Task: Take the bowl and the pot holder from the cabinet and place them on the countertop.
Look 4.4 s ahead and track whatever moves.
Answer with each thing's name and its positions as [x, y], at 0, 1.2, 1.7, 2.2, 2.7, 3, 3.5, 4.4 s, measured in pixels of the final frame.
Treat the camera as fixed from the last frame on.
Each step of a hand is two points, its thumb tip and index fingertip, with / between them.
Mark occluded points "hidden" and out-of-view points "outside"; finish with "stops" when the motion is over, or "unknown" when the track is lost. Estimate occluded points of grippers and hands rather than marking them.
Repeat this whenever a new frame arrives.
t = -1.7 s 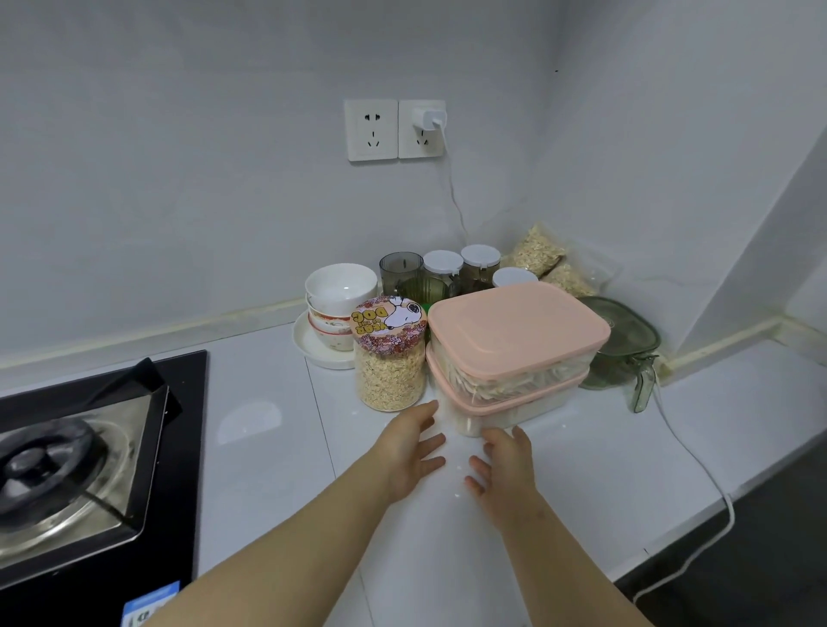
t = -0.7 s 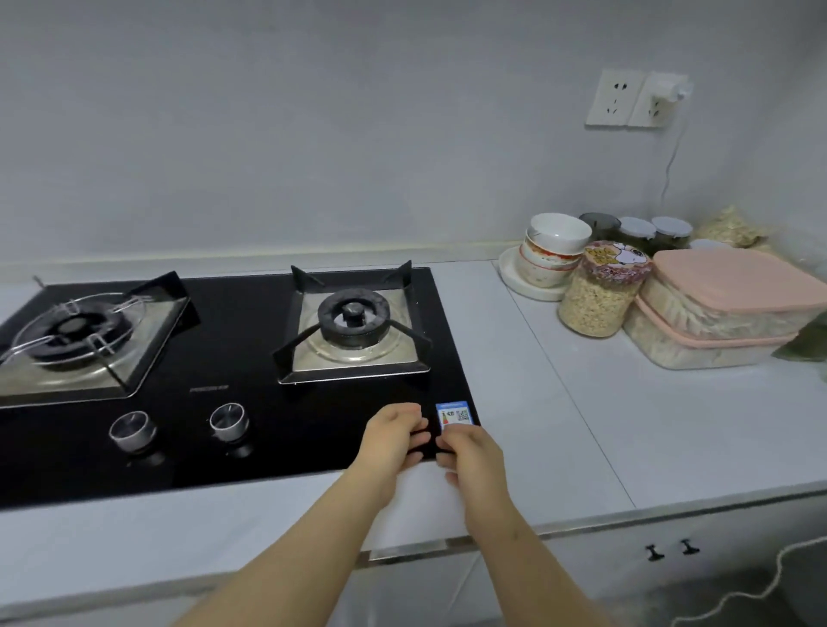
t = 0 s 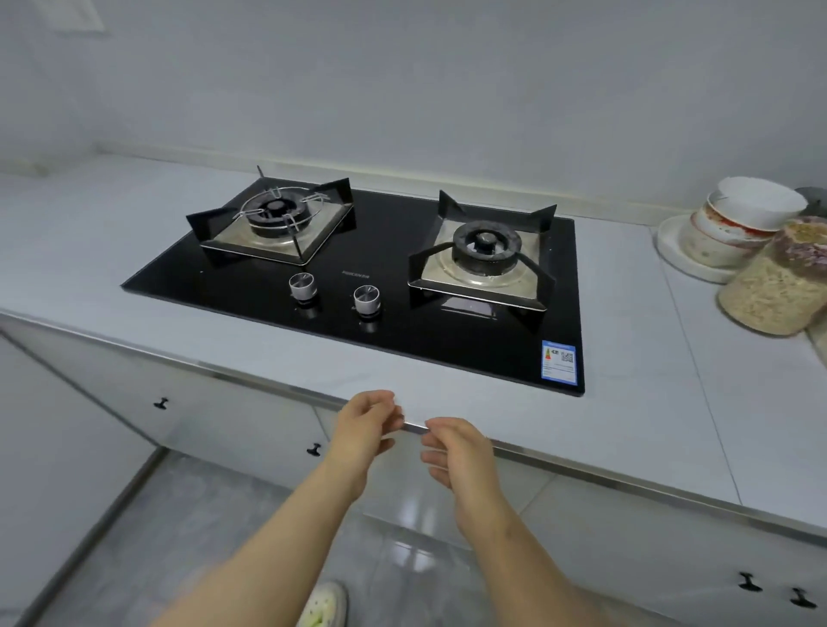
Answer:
white cabinet door with black knob: [420, 485] [420, 485] [420, 485] [452, 483] [453, 512] [442, 522] [503, 591] [561, 576]
left hand: [390, 399]/[397, 397] [255, 445]/[269, 443] [287, 457]/[295, 446] [294, 460]/[304, 452] [299, 500]/[312, 505] [300, 546]/[322, 549] outside [256, 487]/[268, 489]
right hand: [432, 426]/[424, 423] [296, 474]/[285, 478] [322, 477]/[344, 467] [341, 457]/[339, 463] [324, 552]/[320, 555] [360, 560]/[352, 567] outside [302, 521]/[292, 526]

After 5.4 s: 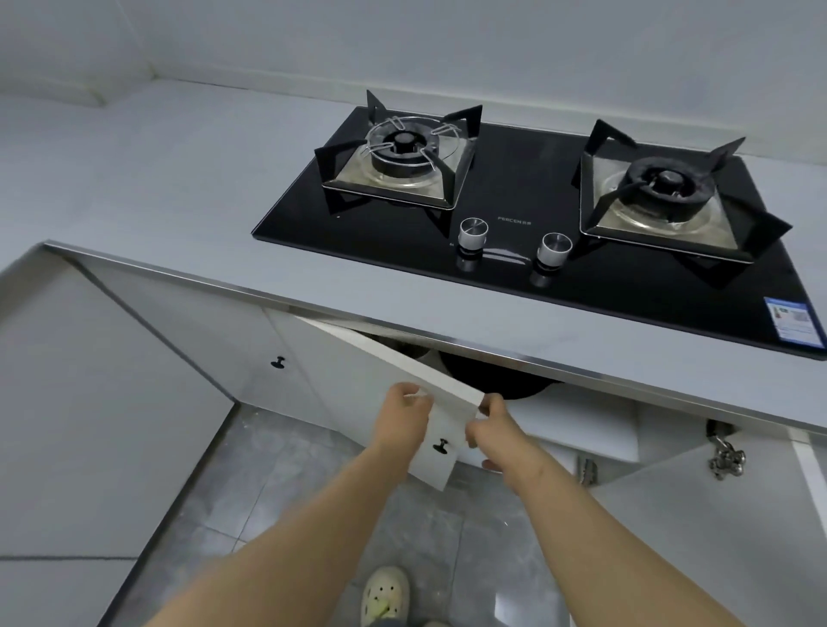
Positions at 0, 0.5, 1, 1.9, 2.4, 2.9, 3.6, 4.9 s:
white cabinet door with black knob: [368, 394] [353, 421] [307, 454] [229, 468] [218, 445] stops
white bowl with metal spoon: hidden [404, 340] [404, 340] [404, 340] [404, 340] [404, 340] [405, 337] [189, 440]
left hand: [422, 393]/[418, 385] [407, 420]/[366, 408] [287, 504]/[275, 484] [162, 501]/[172, 442] [341, 432]/[345, 413] [366, 394]/[366, 395] [403, 350]/[398, 347] [136, 459]/[162, 429]
right hand: [471, 435]/[467, 402] [458, 500]/[430, 479] [308, 569]/[284, 556] [254, 570]/[240, 580] [405, 472]/[402, 474] [433, 417]/[427, 416] [438, 395]/[433, 394] [252, 390]/[239, 373]

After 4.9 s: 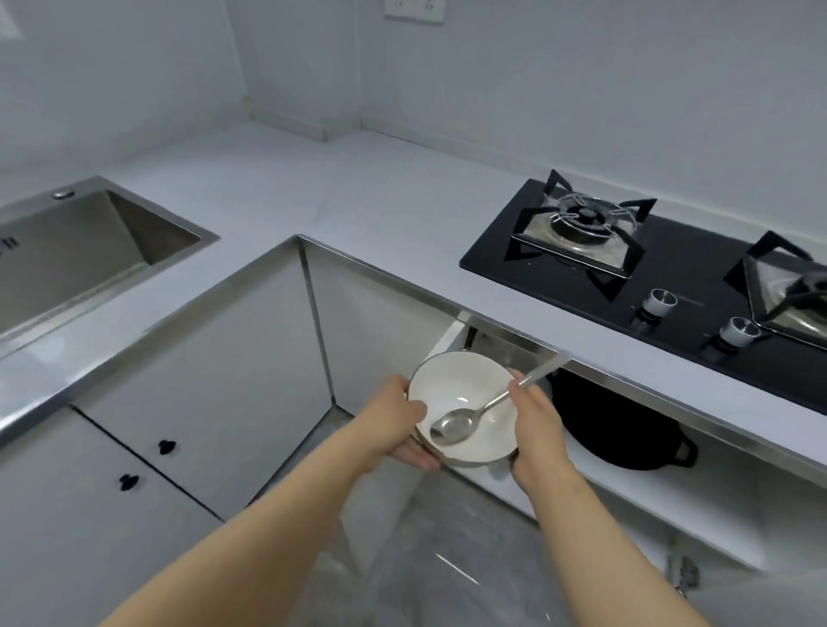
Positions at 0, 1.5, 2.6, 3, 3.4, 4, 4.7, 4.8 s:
white bowl with metal spoon: [464, 408] [258, 180] [338, 147] [335, 150] stops
left hand: [417, 413]/[424, 397] [223, 176]/[227, 175] [315, 146]/[316, 147] [312, 145]/[314, 150] [297, 148]/[299, 158] [267, 221]/[272, 222] [417, 338]/[424, 340] [447, 370]/[452, 373]
right hand: [509, 383]/[501, 368] [278, 186]/[280, 177] [353, 153]/[353, 149] [349, 149]/[350, 147] [349, 160]/[346, 164] [314, 233]/[308, 229] [464, 384]/[457, 382] [498, 429]/[492, 426]

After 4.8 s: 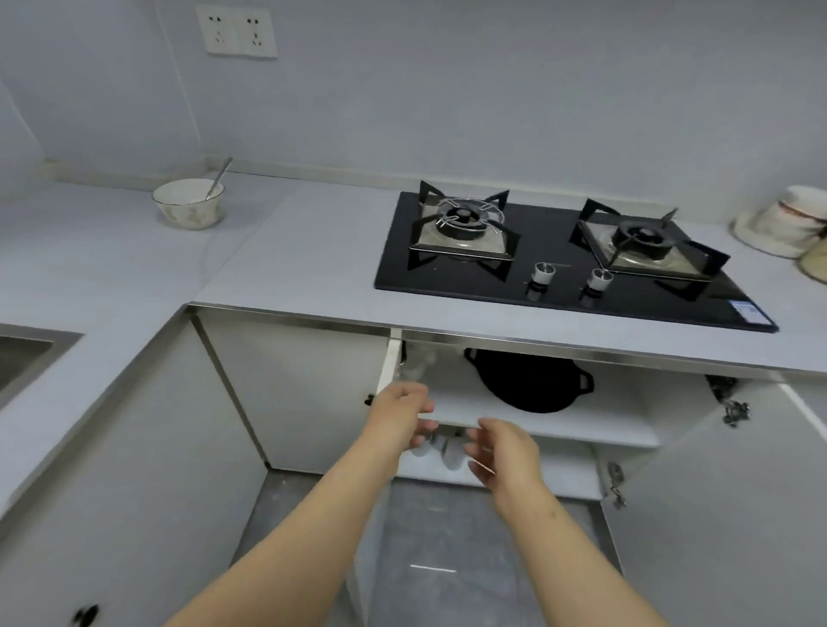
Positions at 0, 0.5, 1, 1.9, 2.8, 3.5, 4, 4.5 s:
black round griddle pan: [529, 379] [529, 379] [529, 379] [529, 379] [537, 378] [566, 399] [613, 470] [643, 475]
left hand: [421, 391]/[428, 392] [505, 433]/[516, 435] [540, 408]/[544, 410] [539, 410]/[534, 395] [539, 414]/[530, 394] [530, 403]/[527, 406] [566, 491]/[553, 485] [617, 520]/[626, 505]
right hand: [479, 425]/[476, 425] [560, 468]/[554, 465] [594, 436]/[585, 435] [569, 418]/[566, 416] [584, 385]/[586, 388] [615, 420]/[619, 415] [685, 478]/[678, 468] [730, 464]/[712, 448]

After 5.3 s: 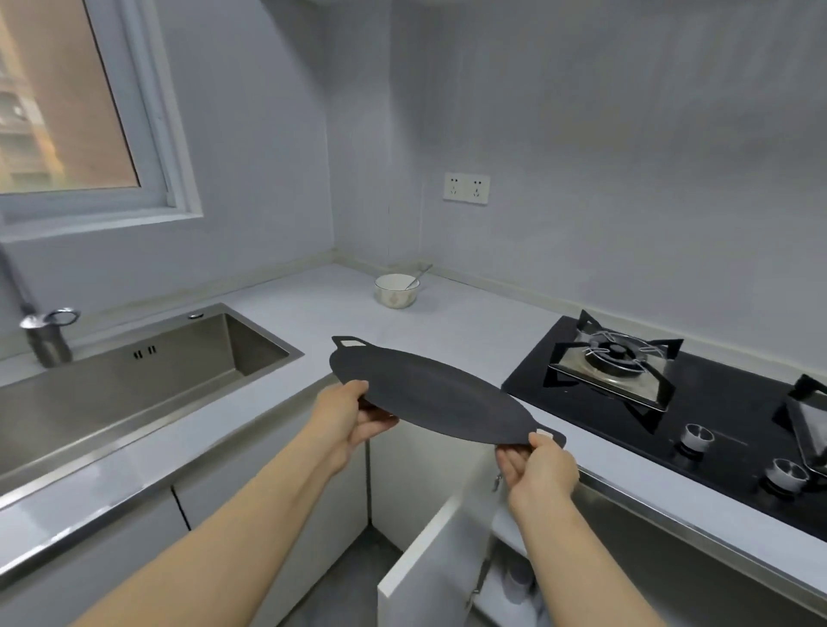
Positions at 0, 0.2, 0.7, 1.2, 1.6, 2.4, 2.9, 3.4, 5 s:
white cabinet door with black knob: [442, 562] [442, 562] [442, 562] [442, 562] [442, 562] [442, 562] [442, 562] [438, 573] [542, 556]
black round griddle pan: [437, 394] [428, 375] [444, 335] [455, 333] [460, 335] [467, 329] stops
left hand: [367, 386]/[382, 382] [368, 366]/[379, 361] [408, 328]/[409, 329] [426, 328]/[428, 329] [444, 346]/[445, 349] [449, 344]/[447, 351] [430, 380]/[434, 380] [427, 516]/[436, 523] [669, 567]/[677, 556]
right hand: [524, 438]/[524, 431] [506, 400]/[504, 393] [502, 338]/[502, 337] [507, 331]/[503, 335] [496, 329]/[497, 334] [492, 339]/[497, 349] [473, 388]/[468, 383] [488, 538]/[484, 533] outside

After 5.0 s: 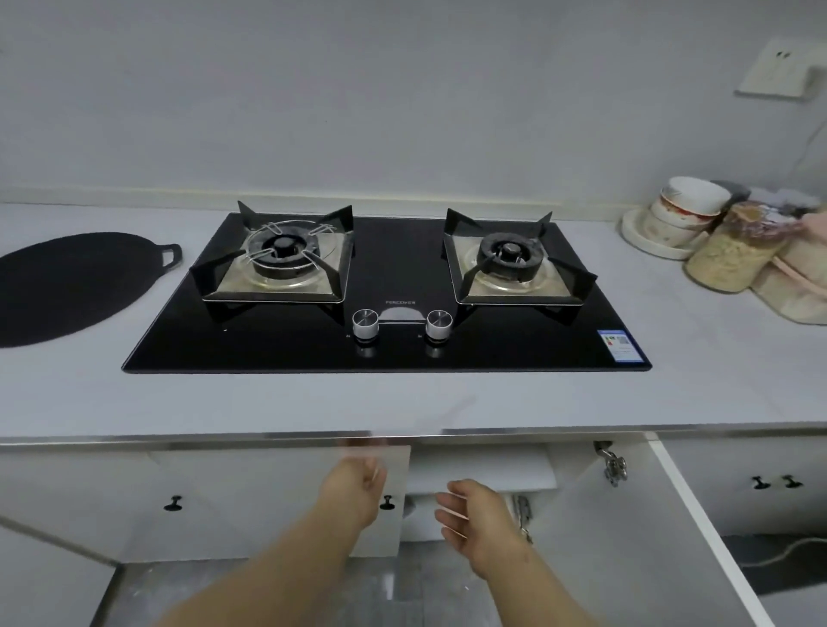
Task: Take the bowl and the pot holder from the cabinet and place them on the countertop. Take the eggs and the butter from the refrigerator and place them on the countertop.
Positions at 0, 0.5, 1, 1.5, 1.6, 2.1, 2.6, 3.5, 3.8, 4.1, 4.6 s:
white cabinet door with black knob: [627, 549] [627, 549] [622, 595] [598, 569] [575, 572] [526, 521] [524, 500] [535, 500] [535, 500] hidden hidden
left hand: [372, 474]/[378, 455] [519, 526]/[507, 489] outside/[724, 626] outside/[617, 619] [581, 625]/[585, 607] [407, 522]/[419, 515] [389, 475]/[399, 476] [566, 424]/[578, 430] [823, 381]/outside outside outside
right hand: [452, 488]/[444, 488] [622, 553]/[625, 553] outside outside outside [493, 495]/[492, 509] [464, 469]/[452, 471] [612, 433]/[608, 429] outside outside outside

